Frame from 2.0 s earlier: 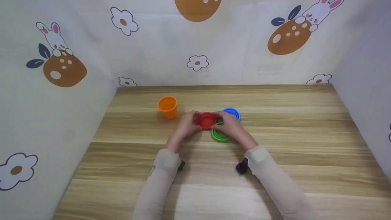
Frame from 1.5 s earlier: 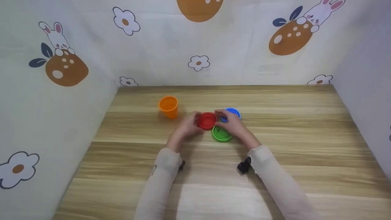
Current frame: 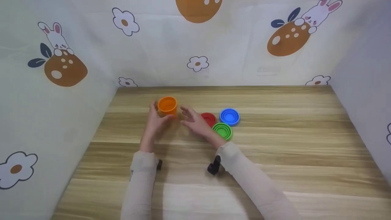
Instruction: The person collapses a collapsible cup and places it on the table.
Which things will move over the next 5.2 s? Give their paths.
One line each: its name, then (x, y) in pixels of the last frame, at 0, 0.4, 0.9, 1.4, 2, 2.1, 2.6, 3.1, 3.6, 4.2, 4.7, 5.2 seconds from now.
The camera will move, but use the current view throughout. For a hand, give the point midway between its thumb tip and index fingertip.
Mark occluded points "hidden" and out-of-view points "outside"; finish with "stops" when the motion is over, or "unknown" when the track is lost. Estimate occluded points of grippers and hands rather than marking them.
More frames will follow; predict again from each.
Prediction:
orange collapsible cup: (167, 108) (171, 109) (184, 111) (202, 121) (216, 129) (217, 128) (219, 122) (221, 125) (220, 116) (221, 122) (225, 122) (225, 123)
left hand: (162, 108) (166, 109) (179, 110) (197, 121) (211, 125) (212, 123) (212, 117) (215, 121) (211, 113) (215, 118) (217, 118) (217, 120)
right hand: (179, 116) (181, 121) (190, 111) (204, 119) (219, 123) (220, 123) (222, 118) (221, 118) (224, 119) (224, 120) (226, 119) (227, 121)

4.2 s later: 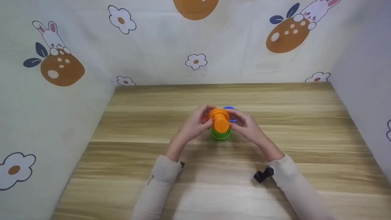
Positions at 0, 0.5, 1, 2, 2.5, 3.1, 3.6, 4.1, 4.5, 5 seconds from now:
orange collapsible cup: (220, 120) (224, 120) (224, 121) (224, 123) (224, 119) (224, 115) (222, 115) (223, 116) stops
left hand: (213, 116) (216, 117) (216, 118) (217, 122) (217, 118) (217, 117) (220, 117) stops
right hand: (223, 118) (225, 118) (226, 120) (226, 122) (227, 120) (227, 118) (226, 117) (225, 116) (226, 114) (230, 113)

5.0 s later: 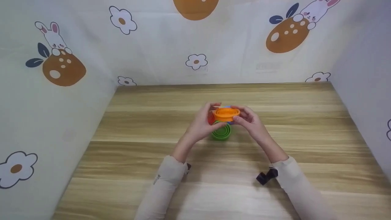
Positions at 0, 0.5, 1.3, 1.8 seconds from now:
orange collapsible cup: (226, 114) (232, 114) (240, 123) (243, 127)
left hand: (221, 115) (224, 115) (230, 124) (233, 128)
right hand: (230, 113) (236, 115) (242, 125) (245, 129)

